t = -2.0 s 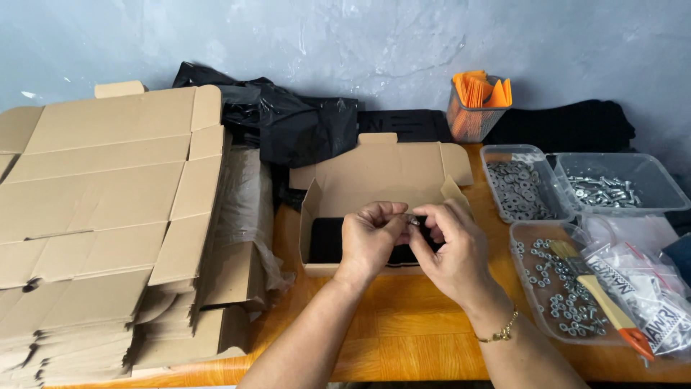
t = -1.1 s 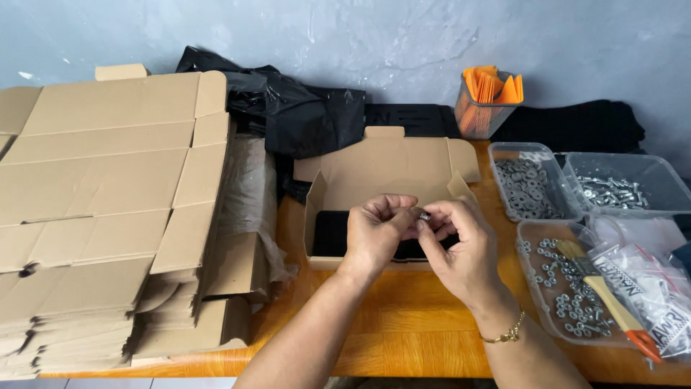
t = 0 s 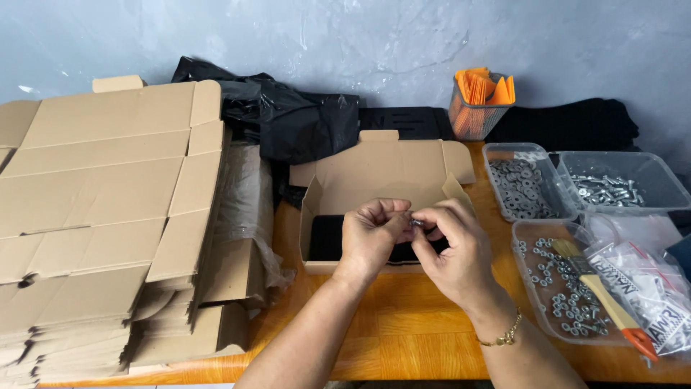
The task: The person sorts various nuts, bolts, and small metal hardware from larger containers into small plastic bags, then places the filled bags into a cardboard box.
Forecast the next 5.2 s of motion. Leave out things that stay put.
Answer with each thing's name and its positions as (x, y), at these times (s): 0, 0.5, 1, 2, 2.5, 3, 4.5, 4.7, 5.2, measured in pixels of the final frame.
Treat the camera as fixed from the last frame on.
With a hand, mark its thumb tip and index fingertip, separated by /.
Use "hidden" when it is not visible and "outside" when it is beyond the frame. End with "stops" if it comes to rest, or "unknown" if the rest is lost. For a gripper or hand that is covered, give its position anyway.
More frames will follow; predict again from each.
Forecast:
right hand: (414, 224)/(415, 216) (414, 223)/(416, 213) (414, 224)/(416, 214) (415, 222)/(418, 217) (415, 221)/(418, 217) (414, 222)/(418, 216) (424, 215)/(424, 209) (426, 214)/(423, 210) (416, 217)/(421, 212)

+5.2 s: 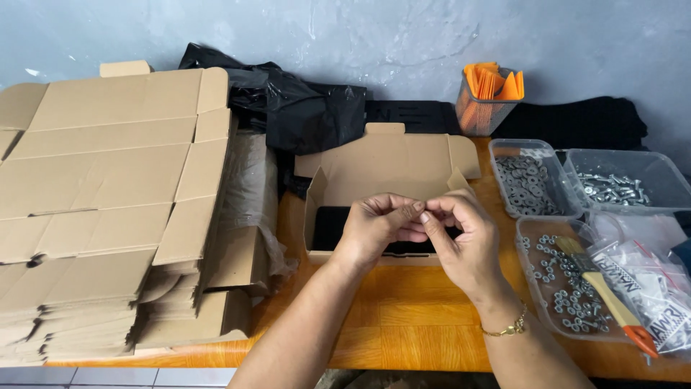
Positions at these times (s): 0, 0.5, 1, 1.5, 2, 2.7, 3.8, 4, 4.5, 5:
small metal bolt with nut: (422, 209) (417, 207) (407, 213) (398, 218) (391, 223) (391, 223) (391, 223) (391, 223) (391, 223) hidden
left hand: (423, 205)/(422, 208) (419, 201)/(416, 197) (401, 218)/(395, 215) (393, 224)/(397, 226) (386, 208)/(384, 197) (376, 220)/(382, 220) (399, 195)/(402, 190) (401, 194)/(403, 194) (405, 190)/(404, 198) (404, 197)/(403, 205)
right hand: (423, 209)/(427, 204) (423, 210)/(425, 204) (425, 209)/(422, 204) (423, 214)/(420, 209) (421, 214)/(419, 211) (418, 217)/(417, 214) (435, 211)/(433, 209) (477, 235)/(474, 229) (681, 230)/(680, 224) (615, 241)/(596, 221)

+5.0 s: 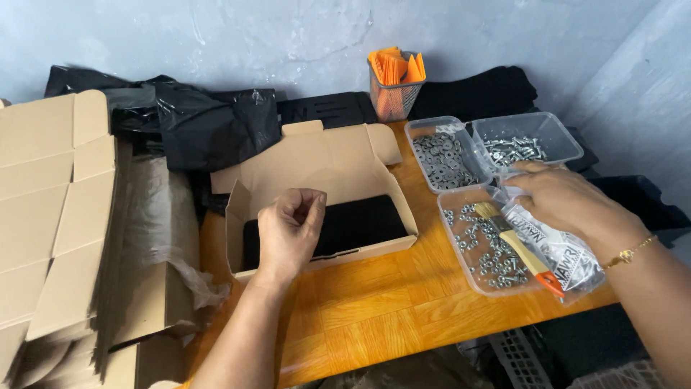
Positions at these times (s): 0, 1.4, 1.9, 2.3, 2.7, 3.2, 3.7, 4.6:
left hand: (321, 198)/(322, 206) (333, 206)/(333, 211) stops
right hand: (523, 199)/(506, 184) (492, 158)/(518, 170) (502, 165)/(513, 173) (508, 193)/(531, 199) (529, 191)/(511, 185) (540, 176)/(520, 185) (533, 183)/(523, 195) (546, 184)/(526, 198)

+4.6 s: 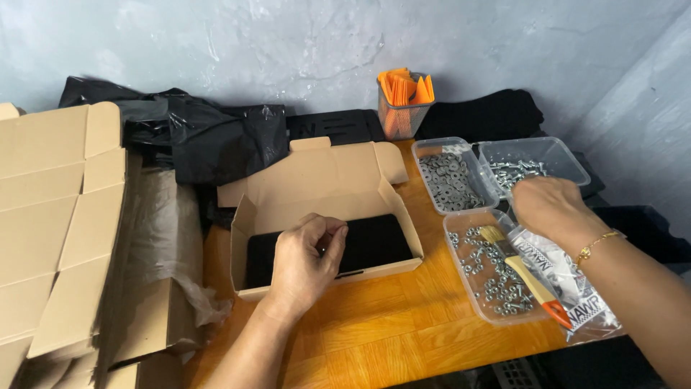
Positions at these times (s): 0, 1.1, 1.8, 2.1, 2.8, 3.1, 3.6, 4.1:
right hand: (552, 210)/(531, 222) (525, 212)/(512, 213) (527, 208)/(515, 221) (516, 217)/(515, 220) (520, 215)/(509, 220) (513, 220)/(513, 221) (535, 211)/(521, 224) (527, 190)/(522, 199)

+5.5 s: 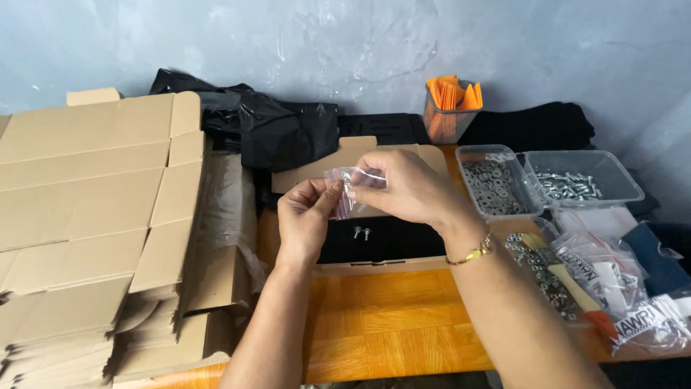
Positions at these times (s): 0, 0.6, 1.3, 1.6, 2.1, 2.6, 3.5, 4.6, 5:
small clear zip bag: (354, 190) (359, 176) (344, 181) (345, 185) (366, 183) (372, 180) (348, 179) (341, 183) (336, 195)
left hand: (341, 184)/(342, 187) (334, 181)/(335, 188) (353, 191)/(355, 195) (358, 192)/(360, 196) (365, 192)/(365, 197) (360, 199)/(361, 194) (361, 198)/(360, 199) (359, 194)/(355, 213) (360, 202)/(350, 216)
right hand: (354, 193)/(357, 186) (387, 175)/(382, 186) (356, 200)/(355, 189) (365, 193)/(357, 194) (365, 197)/(368, 202) (369, 197)/(369, 192) (365, 192)/(361, 184) (364, 197)/(360, 197) (366, 196)/(362, 201)

